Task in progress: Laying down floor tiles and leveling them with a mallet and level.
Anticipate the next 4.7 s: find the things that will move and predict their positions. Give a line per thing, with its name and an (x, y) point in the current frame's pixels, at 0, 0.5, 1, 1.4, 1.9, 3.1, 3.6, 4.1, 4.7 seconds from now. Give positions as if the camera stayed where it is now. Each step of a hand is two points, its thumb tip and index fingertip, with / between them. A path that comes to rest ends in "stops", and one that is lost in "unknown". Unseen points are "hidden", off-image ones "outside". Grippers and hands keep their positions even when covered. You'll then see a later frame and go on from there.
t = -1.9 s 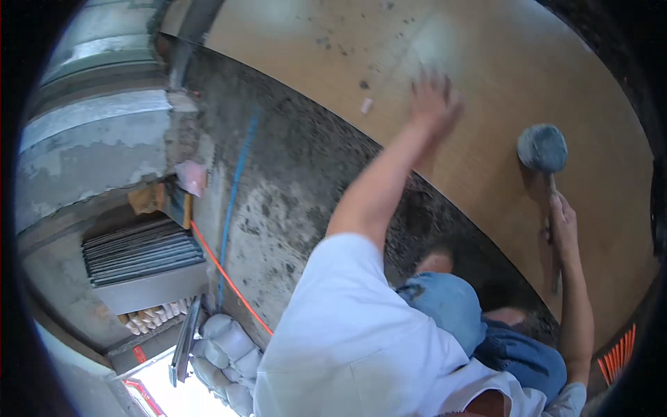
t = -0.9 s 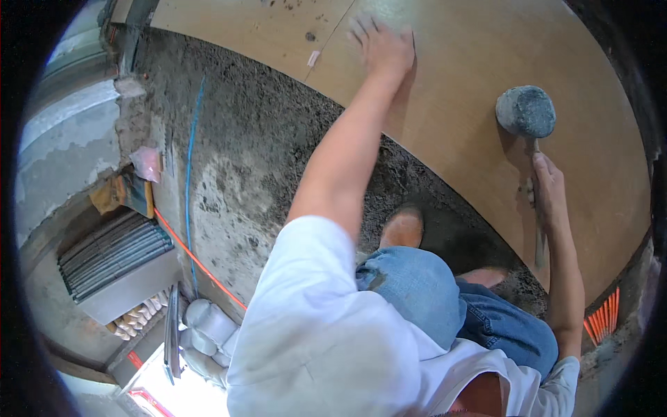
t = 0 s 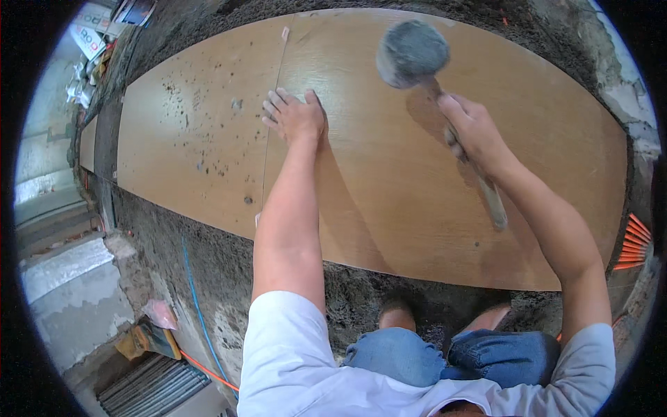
grey rubber mallet with wooden handle: (414, 55) (411, 28) (504, 110) (575, 155) (609, 198) (631, 201) (628, 162) (626, 166) (620, 240)
right hand: (443, 99)/(436, 118) (430, 58)/(427, 74) (519, 145)/(506, 150) (570, 192)/(555, 188) (599, 221)/(587, 216) (622, 218)/(611, 210) (621, 177)/(606, 177) (618, 180)/(605, 178) (608, 257)/(600, 248)

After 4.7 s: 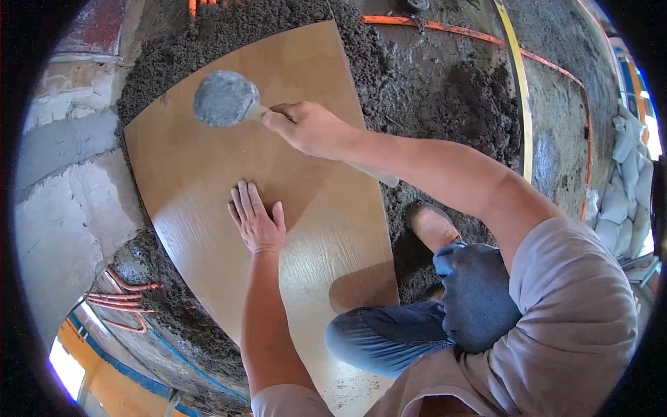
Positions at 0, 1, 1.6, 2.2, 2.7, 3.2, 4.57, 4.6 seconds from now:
grey rubber mallet with wooden handle: (227, 100) (318, 157) (274, 115) (251, 111) (151, 155) (133, 158) (193, 123) (193, 116)
left hand: (278, 203)/(249, 183) (275, 202)/(247, 183) (281, 209)/(250, 190) (281, 211)/(254, 192) (290, 209)/(263, 189) (290, 210)/(263, 190) (283, 211)/(256, 192) (283, 212)/(256, 192)
right hand: (269, 117)/(271, 124) (347, 164)/(358, 179) (305, 121)/(310, 125) (276, 110)/(280, 115) (176, 153)/(184, 148) (152, 158)/(168, 158) (209, 124)/(220, 127) (212, 119)/(224, 124)

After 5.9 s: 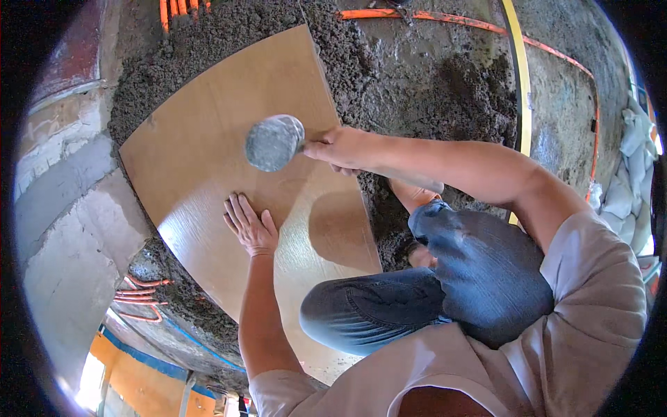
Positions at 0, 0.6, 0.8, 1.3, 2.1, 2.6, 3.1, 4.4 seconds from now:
grey rubber mallet with wooden handle: (275, 143) (256, 159) (264, 152) (361, 105) (250, 151) (226, 136) (173, 144) (160, 145)
left hand: (270, 208)/(243, 194) (278, 203)/(246, 191) (280, 201)/(246, 190) (303, 108)/(302, 79) (259, 193)/(226, 186) (261, 194)/(228, 187) stops
right hand: (303, 145)/(314, 155) (291, 161)/(294, 154) (299, 156)/(303, 152) (394, 132)/(390, 137) (277, 154)/(284, 148) (249, 142)/(252, 134) (199, 144)/(213, 140) (178, 144)/(198, 144)

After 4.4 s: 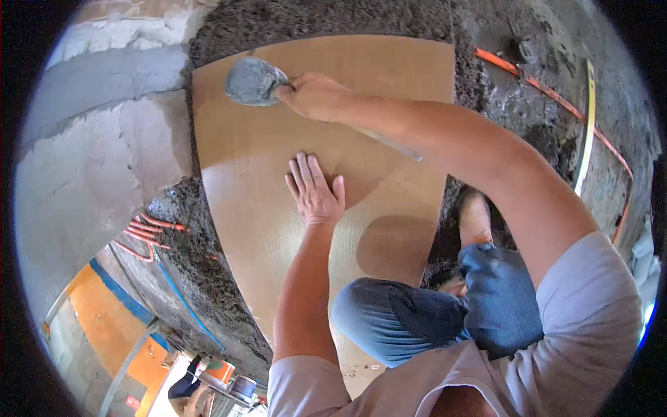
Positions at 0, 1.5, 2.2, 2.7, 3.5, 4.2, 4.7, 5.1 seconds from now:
grey rubber mallet with wooden handle: (256, 82) (369, 104) (306, 79) (220, 93) (234, 90) (335, 62) (381, 77) (388, 150)
right hand: (280, 91)/(295, 100) (398, 122)/(392, 123) (335, 91)/(337, 91) (249, 97)/(266, 105) (251, 98)/(263, 102) (362, 82)/(364, 90) (406, 101)/(400, 104) (415, 172)/(408, 164)

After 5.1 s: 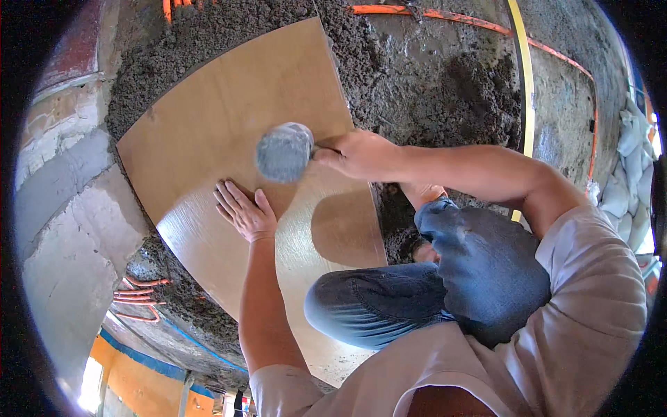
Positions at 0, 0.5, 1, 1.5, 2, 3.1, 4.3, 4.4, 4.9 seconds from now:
grey rubber mallet with wooden handle: (285, 152) (276, 169) (221, 111) (232, 94) (159, 131) (183, 123) (291, 171) (297, 170) (298, 162)
left hand: (259, 190)/(226, 182) (260, 190)/(226, 183) (261, 190)/(228, 182) (263, 191)/(229, 184) (269, 191)/(234, 183) (264, 191)/(230, 184) (258, 188)/(227, 182) (270, 199)/(239, 198) (364, 287)/(354, 305)
right hand: (316, 163)/(314, 156) (311, 173)/(310, 164) (246, 118)/(252, 114) (250, 101)/(260, 101) (186, 130)/(209, 131) (202, 129)/(216, 126) (323, 179)/(329, 168) (326, 173)/(327, 164) (325, 165)/(332, 158)

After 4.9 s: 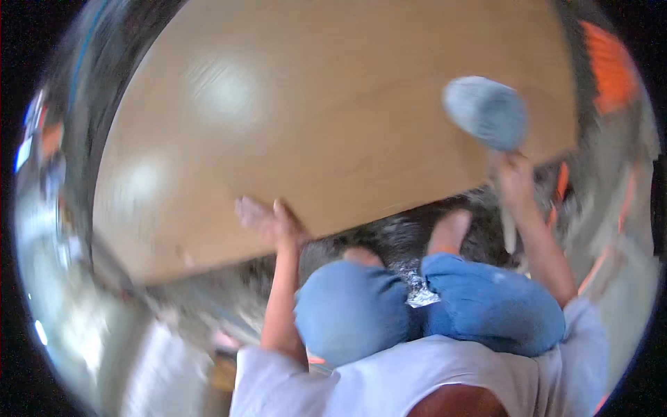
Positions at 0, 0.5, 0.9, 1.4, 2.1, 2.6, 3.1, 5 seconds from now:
grey rubber mallet with wooden handle: (487, 115) (414, 111) (360, 110) (334, 120) (174, 100) (204, 105) (241, 112) (249, 119)
left hand: (282, 199)/(248, 196) (202, 220)/(195, 235) (187, 214)/(179, 227) (187, 213)/(174, 221) (192, 217)/(179, 225) (190, 213)/(179, 224) (129, 112)/(120, 135) (176, 205)/(170, 215)
right hand: (495, 149)/(489, 150) (435, 137)/(440, 144) (392, 132)/(396, 135) (359, 139)/(366, 146) (188, 109)/(207, 104) (226, 116)/(230, 104) (254, 128)/(254, 111) (274, 140)/(296, 150)

